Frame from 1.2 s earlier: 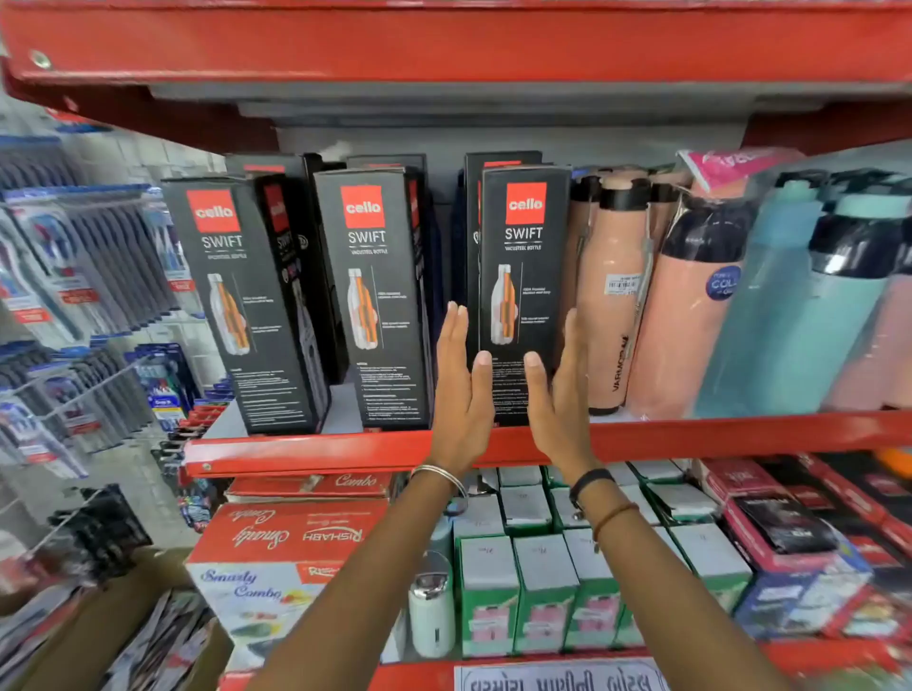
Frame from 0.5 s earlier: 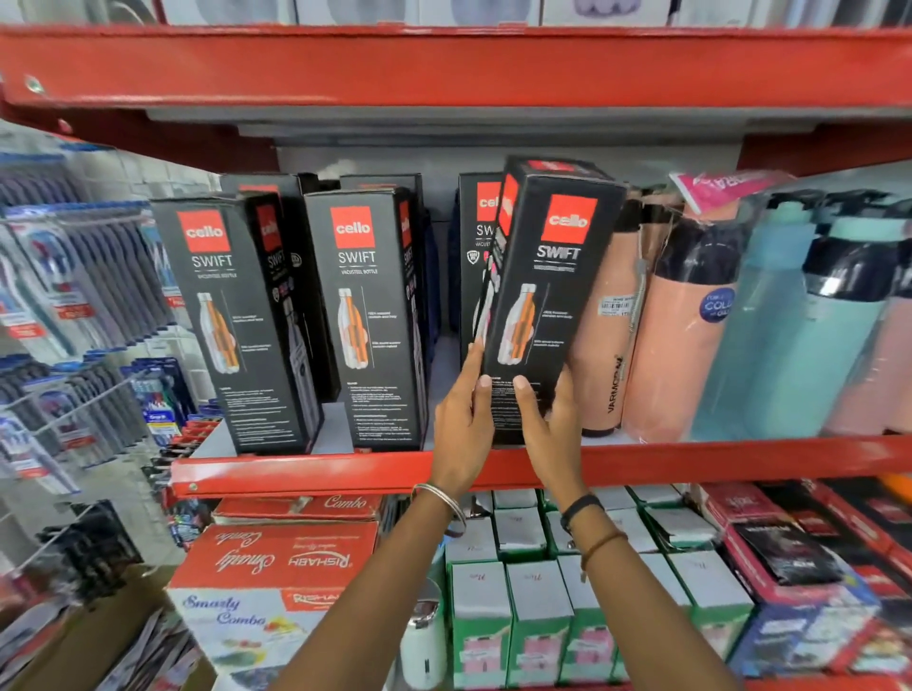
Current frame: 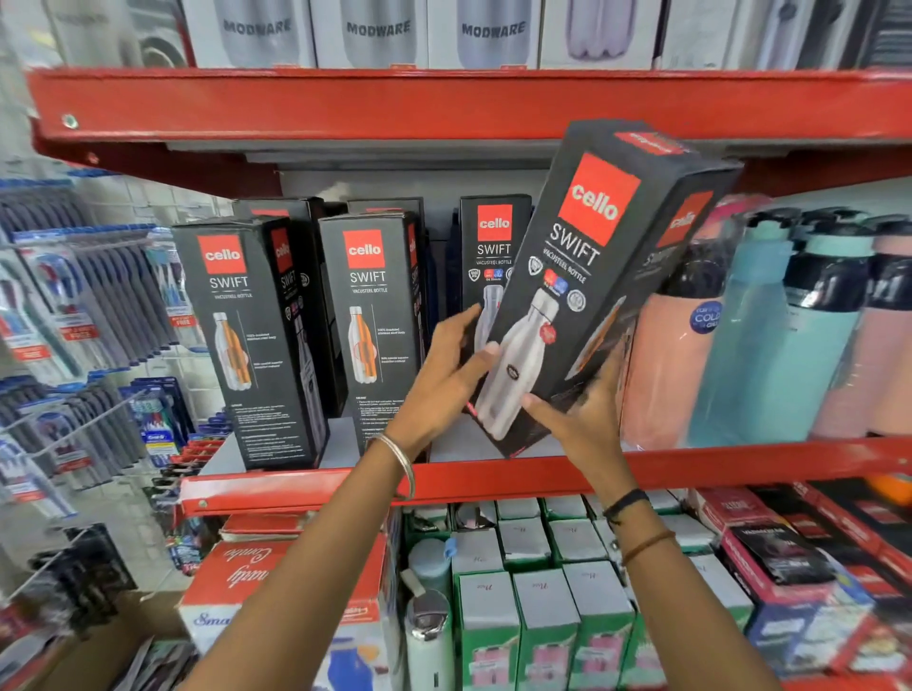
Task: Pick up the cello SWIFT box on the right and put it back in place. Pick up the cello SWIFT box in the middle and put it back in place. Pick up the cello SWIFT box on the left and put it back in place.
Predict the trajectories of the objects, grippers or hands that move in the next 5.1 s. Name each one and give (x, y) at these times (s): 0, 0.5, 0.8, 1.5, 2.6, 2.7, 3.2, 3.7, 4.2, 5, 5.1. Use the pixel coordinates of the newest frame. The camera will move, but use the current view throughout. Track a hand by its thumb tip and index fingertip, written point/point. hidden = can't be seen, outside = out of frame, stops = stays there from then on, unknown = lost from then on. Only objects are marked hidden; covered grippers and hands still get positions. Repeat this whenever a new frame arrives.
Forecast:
black cello SWIFT bottle box: (587, 285) (524, 311) (535, 320) (514, 326) stops
black cello SWIFT bottle box: (376, 335) (376, 335) (376, 335) (376, 335) (415, 294) (410, 306) (377, 316) (394, 335) (373, 336) stops
black cello SWIFT bottle box: (256, 342) (256, 342) (256, 342) (256, 342) (256, 342) (256, 342) (256, 342) (256, 342) (256, 342) (279, 301) (301, 299)
left hand: (494, 347)/(485, 312) (497, 365)/(487, 335) (496, 368)/(485, 332) (432, 392)/(439, 363) (331, 365)/(351, 350) (336, 347)/(338, 319) (346, 359)/(346, 336) (359, 375)/(354, 342) (211, 375)/(219, 347) (123, 396)/(222, 369) (154, 384)/(222, 370)
right hand: (517, 390)/(588, 323) (517, 380)/(546, 317) (520, 390)/(538, 339) (519, 396)/(539, 363) (368, 401)/(445, 341) (376, 412)/(445, 350) (380, 389)/(418, 332) (399, 399)/(424, 352) (329, 413)/(344, 381) (214, 420)/(319, 364) (220, 410)/(325, 359)

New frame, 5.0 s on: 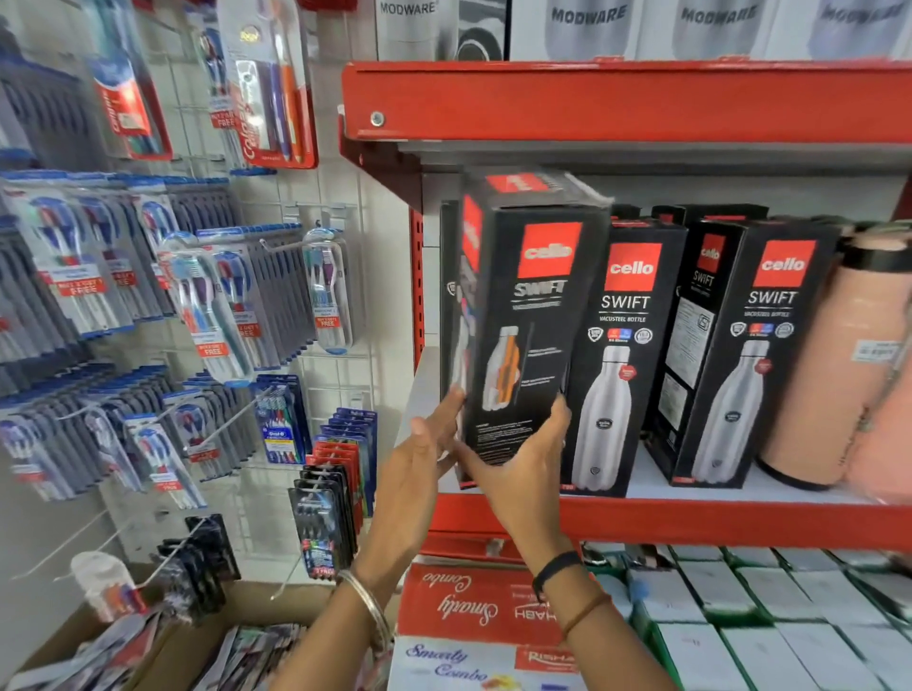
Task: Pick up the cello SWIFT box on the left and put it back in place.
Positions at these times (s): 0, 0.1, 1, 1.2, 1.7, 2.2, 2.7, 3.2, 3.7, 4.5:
black cello SWIFT bottle box: (741, 353) (741, 353) (741, 353) (741, 353) (741, 353) (741, 353) (741, 353) (741, 353) (738, 353) (765, 361)
black cello SWIFT bottle box: (524, 316) (556, 316) (474, 353) (481, 356) stops
left hand: (424, 420)/(466, 387) (443, 406)/(480, 390) (450, 397)/(435, 355) (450, 404)/(441, 366) (442, 427)/(439, 404) (492, 454)/(483, 407) (575, 420)/(567, 387) (591, 436)/(579, 403) (708, 401)/(691, 374) (774, 434)/(768, 408)
right hand: (448, 441)/(543, 385) (463, 431)/(555, 380) (485, 415)/(514, 360) (493, 422)/(517, 376) (528, 425)/(519, 444) (642, 451)/(608, 425) (683, 428)/(638, 417) (720, 441)/(649, 429) (833, 403)/(778, 393) (882, 434)/(793, 418)

